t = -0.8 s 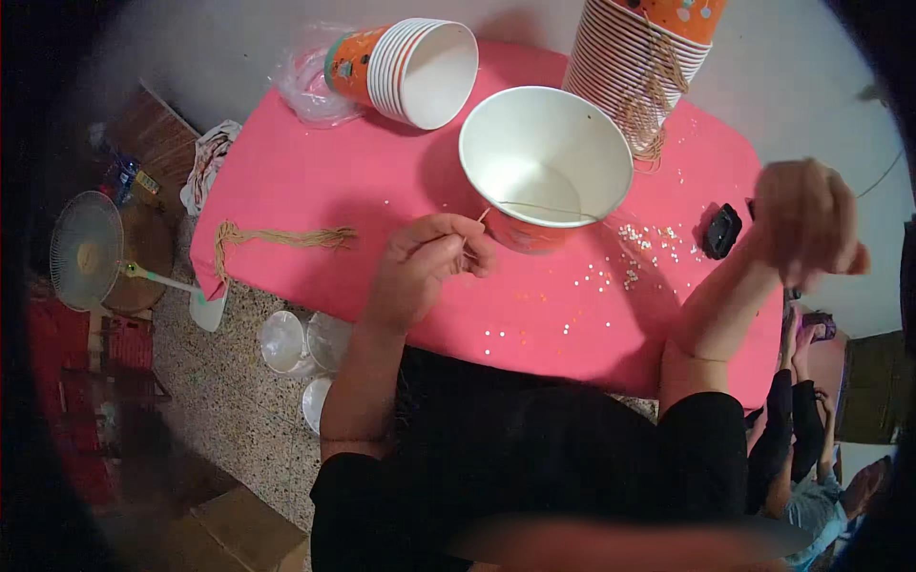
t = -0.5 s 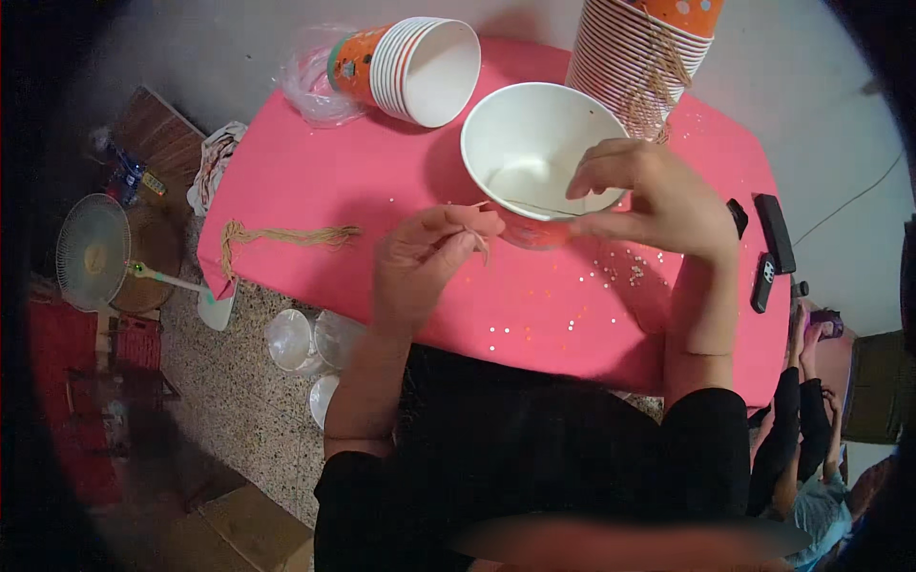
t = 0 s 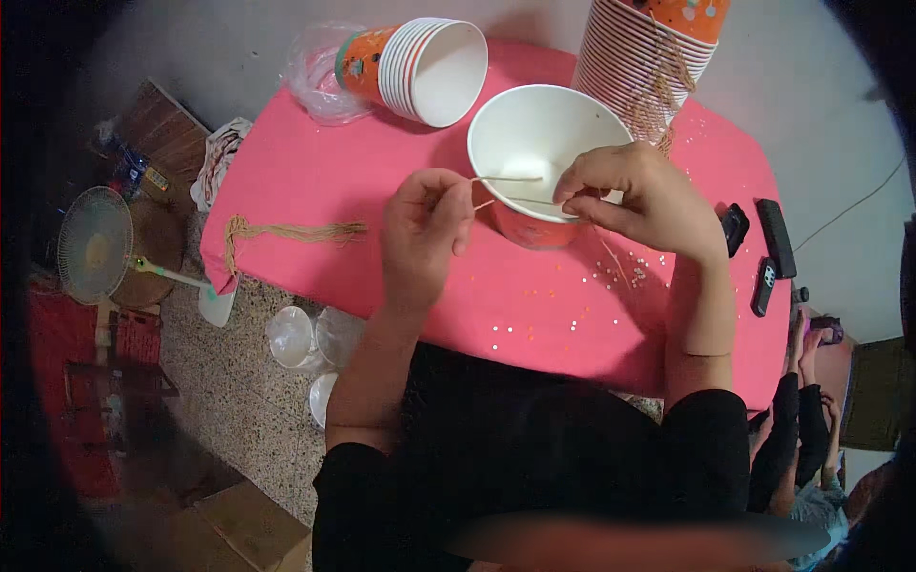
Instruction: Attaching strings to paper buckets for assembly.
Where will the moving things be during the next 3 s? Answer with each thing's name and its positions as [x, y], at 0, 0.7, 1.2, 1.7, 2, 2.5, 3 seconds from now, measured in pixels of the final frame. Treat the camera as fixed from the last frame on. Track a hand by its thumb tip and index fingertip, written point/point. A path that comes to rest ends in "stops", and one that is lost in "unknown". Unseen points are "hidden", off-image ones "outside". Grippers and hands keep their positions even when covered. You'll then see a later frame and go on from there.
thin tan string: [527, 202] [535, 169] [514, 196] [517, 225] [511, 223] [512, 228] [498, 218]
left hand: [467, 191]/[467, 189] [502, 206]/[505, 202] [484, 198]/[493, 197] [501, 230]/[504, 228] [504, 235]/[505, 230] [506, 230]/[500, 223] [482, 222]/[485, 220]
right hand: [579, 206]/[576, 200] [550, 169]/[542, 163] [541, 214]/[545, 194] [532, 223]/[540, 212] [523, 225]/[533, 213] [519, 228]/[533, 222] [508, 241]/[510, 209]

